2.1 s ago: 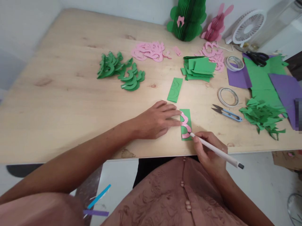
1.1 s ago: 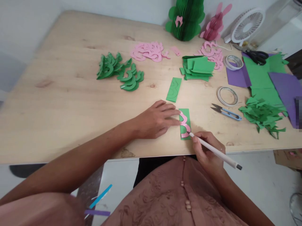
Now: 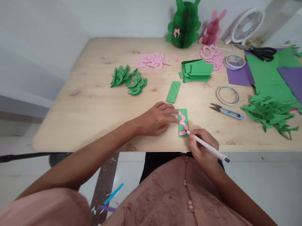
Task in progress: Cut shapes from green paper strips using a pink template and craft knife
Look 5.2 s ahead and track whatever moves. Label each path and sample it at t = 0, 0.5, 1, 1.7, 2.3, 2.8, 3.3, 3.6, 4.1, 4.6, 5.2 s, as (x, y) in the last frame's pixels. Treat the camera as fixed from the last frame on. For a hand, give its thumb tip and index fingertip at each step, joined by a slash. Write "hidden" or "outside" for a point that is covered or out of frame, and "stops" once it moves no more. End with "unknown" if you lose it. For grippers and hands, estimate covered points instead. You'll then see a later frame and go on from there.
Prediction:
white pen with dark tip: (208, 147) (207, 146) (207, 146) (208, 146) (214, 146) (205, 149) (202, 150) stops
left hand: (167, 123)/(180, 124) (175, 128)/(180, 124) (181, 133)/(181, 125) (179, 134)/(180, 124) stops
right hand: (192, 135)/(190, 136) (192, 135)/(191, 137) (192, 136)/(191, 137) (191, 135)/(191, 136) (194, 136)/(192, 131) (193, 136)/(187, 130) stops

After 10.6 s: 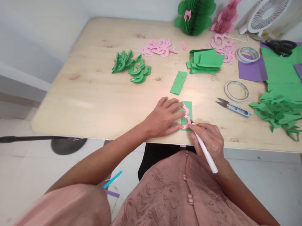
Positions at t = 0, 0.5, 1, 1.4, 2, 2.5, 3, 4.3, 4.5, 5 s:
white pen with dark tip: (205, 148) (204, 149) (204, 150) (204, 149) (204, 149) (208, 148) (216, 134) (205, 147) stops
right hand: (193, 133)/(188, 127) (192, 134)/(186, 128) (192, 134)/(185, 127) (192, 134)/(186, 129) (192, 134)/(185, 129) (194, 134)/(186, 126) (191, 126)/(191, 125) (192, 133)/(185, 123) stops

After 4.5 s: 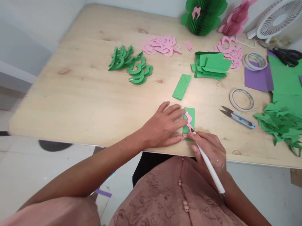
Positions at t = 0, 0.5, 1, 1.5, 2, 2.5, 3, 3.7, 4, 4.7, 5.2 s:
white pen with dark tip: (209, 164) (208, 164) (211, 162) (209, 162) (209, 162) (227, 152) (217, 142) (217, 134) (217, 135) (216, 137) (219, 137)
right hand: (195, 144)/(189, 134) (194, 144)/(189, 135) (195, 144)/(189, 135) (195, 144)/(188, 136) (195, 144)/(189, 136) (200, 139)/(194, 134) (194, 133)/(193, 136) (194, 129)/(193, 135) (193, 130)/(193, 136) (192, 131)/(192, 136) (195, 130)/(194, 136)

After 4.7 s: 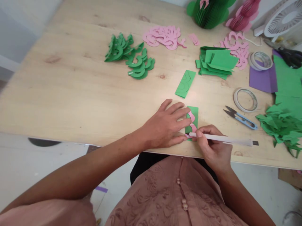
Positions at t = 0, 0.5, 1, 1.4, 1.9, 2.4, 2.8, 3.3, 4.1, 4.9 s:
white pen with dark tip: (222, 139) (224, 139) (224, 139) (223, 139) (232, 138) (225, 140) (224, 140) (223, 140) (228, 140) (225, 140)
right hand: (196, 132)/(196, 137) (199, 131)/(197, 137) (198, 131)/(197, 137) (197, 131)/(196, 137) (204, 129)/(202, 136) (199, 132)/(198, 137) (198, 132)/(197, 137) (198, 132)/(196, 137) (202, 131)/(202, 137) (199, 132)/(197, 138)

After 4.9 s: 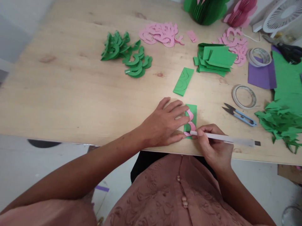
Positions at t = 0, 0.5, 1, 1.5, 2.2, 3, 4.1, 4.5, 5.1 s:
white pen with dark tip: (223, 137) (224, 138) (225, 137) (227, 137) (229, 137) (229, 139) (231, 141) (230, 139) (228, 139)

